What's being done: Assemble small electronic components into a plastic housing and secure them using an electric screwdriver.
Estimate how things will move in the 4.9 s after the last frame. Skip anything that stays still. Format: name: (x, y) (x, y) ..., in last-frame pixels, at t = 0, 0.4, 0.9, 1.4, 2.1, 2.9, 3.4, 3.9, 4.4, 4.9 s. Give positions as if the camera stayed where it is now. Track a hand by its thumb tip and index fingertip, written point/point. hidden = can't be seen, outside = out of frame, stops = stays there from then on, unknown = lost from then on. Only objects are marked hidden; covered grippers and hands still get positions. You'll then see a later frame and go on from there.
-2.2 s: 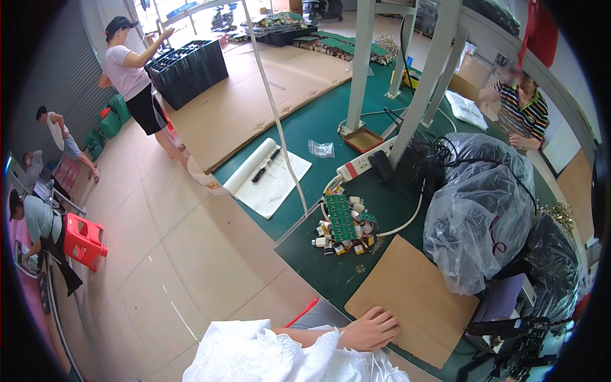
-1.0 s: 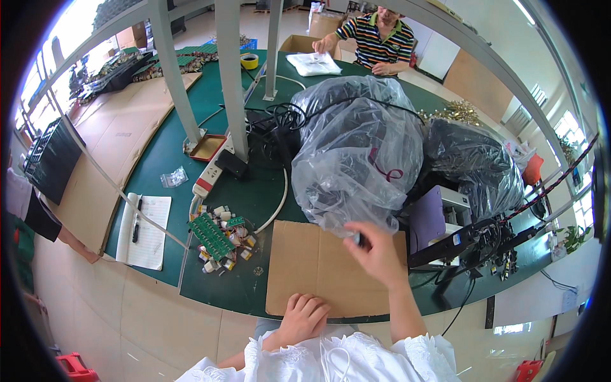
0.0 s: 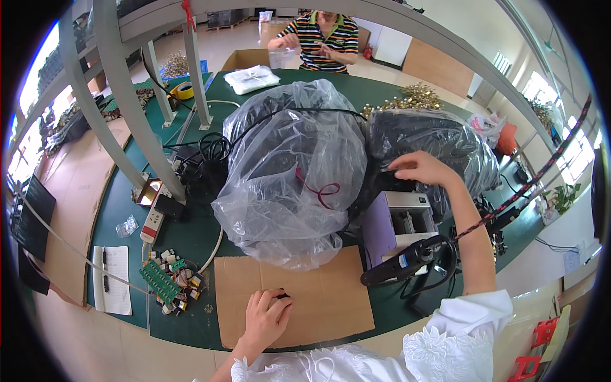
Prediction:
black plastic housing: hidden hidden (394, 168) (409, 325) (288, 315) stops
small black plastic cover: (283, 296) (294, 283) (296, 283) (296, 285) (280, 310) (329, 280) stops
wired motor, circuit board and battery: hidden hidden hidden hidden hidden (186, 267) (196, 277) (206, 265) (210, 300) (235, 275)
wired motor, circuit board and battery: hidden hidden hidden hidden hidden (181, 270) (195, 270) (183, 266) (205, 280) (202, 272)
left hand: (291, 305)/(291, 300) (299, 285)/(299, 279) (298, 284)/(297, 278) (293, 289)/(290, 283) (275, 320)/(270, 315) (187, 273)/(180, 265) (187, 276)/(188, 269) (176, 267)/(176, 262) (192, 274)/(192, 271) (204, 278)/(195, 263)
right hand: (402, 176)/(395, 169) (371, 204)/(373, 191) (395, 175)/(391, 165) (405, 335)/(407, 313) (275, 330)/(273, 306) (231, 291)/(227, 278) (196, 272)/(196, 274) (206, 262)/(204, 260) (208, 292)/(209, 293) (235, 257)/(231, 263)

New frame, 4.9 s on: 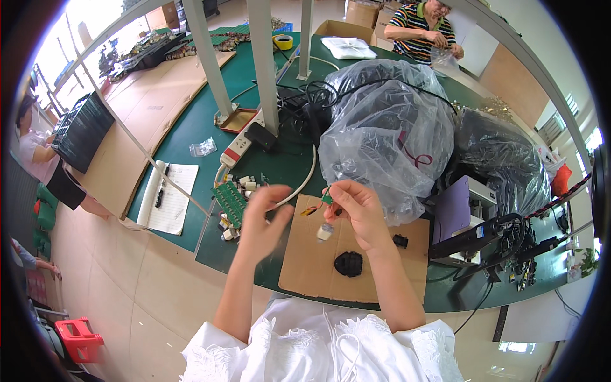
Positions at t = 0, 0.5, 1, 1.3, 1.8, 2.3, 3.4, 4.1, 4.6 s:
wired motor, circuit board and battery: (326, 207) (358, 225) (372, 261) (366, 270) (353, 265) (355, 264) (356, 267) (356, 266) (348, 268)
left hand: (284, 208)/(279, 190) (335, 245)/(335, 235) (362, 268)/(359, 264) (352, 273)/(351, 263) (335, 270)/(338, 256) (335, 272)/(338, 257) (339, 269)/(338, 260) (339, 265)/(335, 262) (335, 264)/(334, 260)
right hand: (333, 189)/(325, 195) (388, 213)/(381, 209) (379, 267)/(388, 246) (361, 280)/(363, 262) (350, 270)/(351, 257) (352, 271)/(354, 260) (356, 269)/(358, 263) (353, 267)/(358, 261) (347, 270)/(352, 255)

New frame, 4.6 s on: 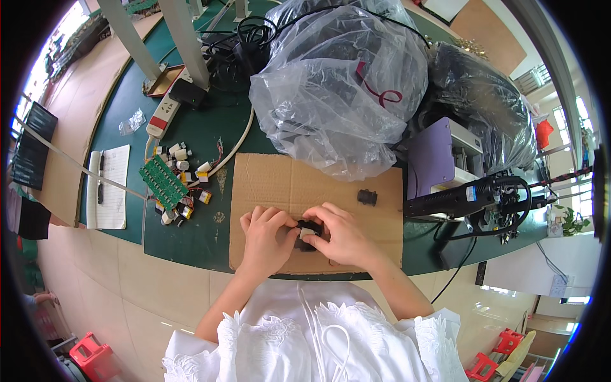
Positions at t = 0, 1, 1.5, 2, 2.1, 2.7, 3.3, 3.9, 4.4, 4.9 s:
black plastic housing: (307, 236) (311, 249) (302, 241) (302, 241) (304, 241) (299, 230) stops
small black plastic cover: (367, 197) (367, 197) (367, 197) (367, 197) (367, 197) (367, 197) (369, 197) (317, 227) (301, 231) (301, 229)
wired motor, circuit board and battery: (310, 234) (318, 250) (305, 241) (323, 236) (325, 237) (322, 229) (336, 231) stops
left hand: (294, 231)/(291, 227) (300, 254)/(301, 232) (292, 241)/(291, 225) (291, 235)/(294, 227) (293, 235)/(296, 227) (296, 232)/(294, 221) (297, 231)/(290, 214) (302, 251)/(301, 226) (294, 245)/(295, 223) (291, 241)/(299, 222)
right hand: (309, 237)/(312, 218) (310, 263)/(311, 232) (311, 253)/(308, 218) (330, 243)/(329, 224) (333, 241)/(332, 226) (331, 236)/(331, 222) (368, 205)/(373, 189) (316, 240)/(321, 216) (307, 247)/(305, 218) (311, 237)/(311, 223)

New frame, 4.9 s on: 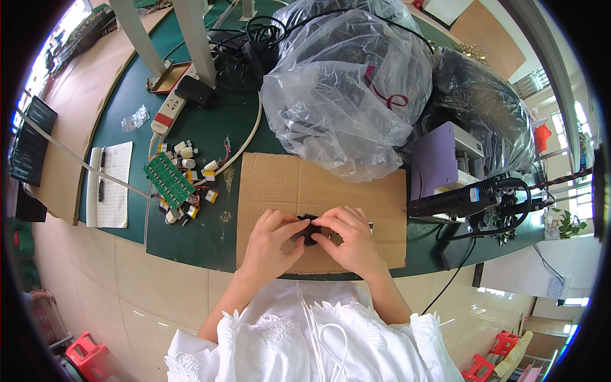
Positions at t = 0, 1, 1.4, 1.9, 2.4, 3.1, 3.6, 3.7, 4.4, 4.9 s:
black plastic housing: (306, 231) (303, 231) (311, 238) (316, 251) (311, 237) (321, 230) (316, 224) (320, 224) (311, 222) (308, 220)
small black plastic cover: (308, 229) (307, 228) (315, 234) (323, 247) (318, 235) (328, 227) (324, 222) (328, 221) (319, 219) (317, 219)
wired motor, circuit board and battery: (345, 231) (345, 231) (340, 236) (346, 254) (340, 244) (348, 230) (354, 221) (359, 213) (347, 212) (347, 212)
left hand: (298, 241)/(306, 222) (297, 233)/(290, 214) (306, 248)/(300, 231) (310, 260)/(305, 242) (304, 238)/(299, 218) (315, 227)/(318, 213) (313, 220)/(315, 204) (317, 223)/(317, 207) (309, 223)/(311, 207) (306, 223)/(308, 207)
right hand: (317, 237)/(318, 223) (311, 238)/(312, 225) (315, 251)/(316, 222) (317, 263)/(318, 240) (329, 250)/(325, 213) (323, 231)/(316, 210) (341, 236)/(336, 206) (347, 227)/(343, 199) (463, 231)/(484, 226) (439, 204)/(454, 193)

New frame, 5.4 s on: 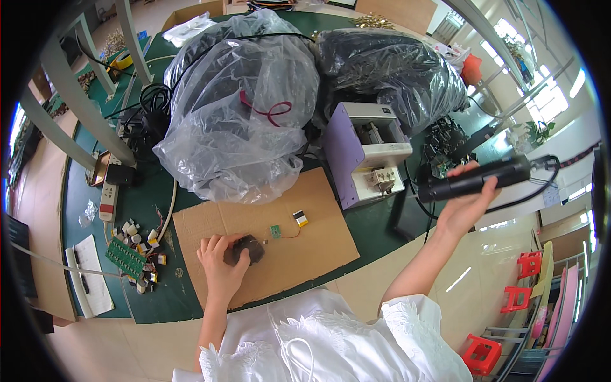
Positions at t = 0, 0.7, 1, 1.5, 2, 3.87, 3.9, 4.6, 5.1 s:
black plastic housing: (244, 251) (241, 250) (240, 251) (242, 249) (250, 250) (253, 247) (252, 247) (259, 243) (261, 242)
black electric screwdriver: (475, 180) (447, 165) (441, 161) (430, 144) (383, 203) (241, 247) (240, 247) (241, 263) (237, 258)
left hand: (244, 253)/(240, 240) (240, 254)/(236, 240) (239, 254)/(234, 241) (239, 253)/(236, 240) (243, 250)/(236, 239) (251, 251)/(247, 239) (251, 251)/(247, 239) (258, 250)/(250, 236) (258, 247)/(254, 234)
right hand: (489, 175)/(486, 163) (442, 167)/(462, 148) (433, 165)/(450, 145) (414, 140)/(425, 133) (405, 216)/(390, 159) (258, 281)/(251, 203) (258, 284)/(249, 206) (284, 291)/(253, 224) (280, 281)/(245, 214)

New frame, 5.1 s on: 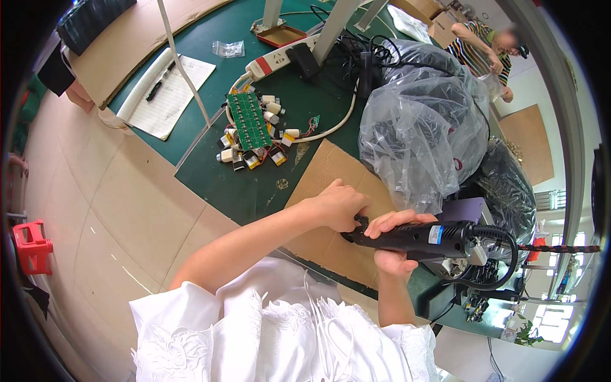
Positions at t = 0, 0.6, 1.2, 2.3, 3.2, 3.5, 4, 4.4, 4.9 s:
black plastic housing: (357, 226) (357, 225) (358, 224) (387, 234) (353, 230) stops
small black plastic cover: hidden hidden hidden (389, 232) (356, 230) stops
black electric screwdriver: (417, 238) (417, 240) (424, 227) (460, 283) (490, 304) (493, 292) (496, 281) (500, 270) (473, 259)
left hand: (351, 228)/(357, 216) (351, 227)/(356, 218) (352, 226)/(356, 216) (392, 223)/(383, 216) (350, 230)/(357, 224) (346, 229)/(354, 222) (345, 228)/(354, 222) (346, 229)/(355, 223) (352, 231)/(359, 217)
right hand: (413, 275)/(419, 210) (420, 277)/(410, 216) (432, 260)/(424, 200) (471, 301)/(469, 261) (494, 313)/(497, 292) (493, 299)/(497, 281) (494, 283)/(497, 268) (498, 268)/(498, 260) (470, 275)/(467, 233)

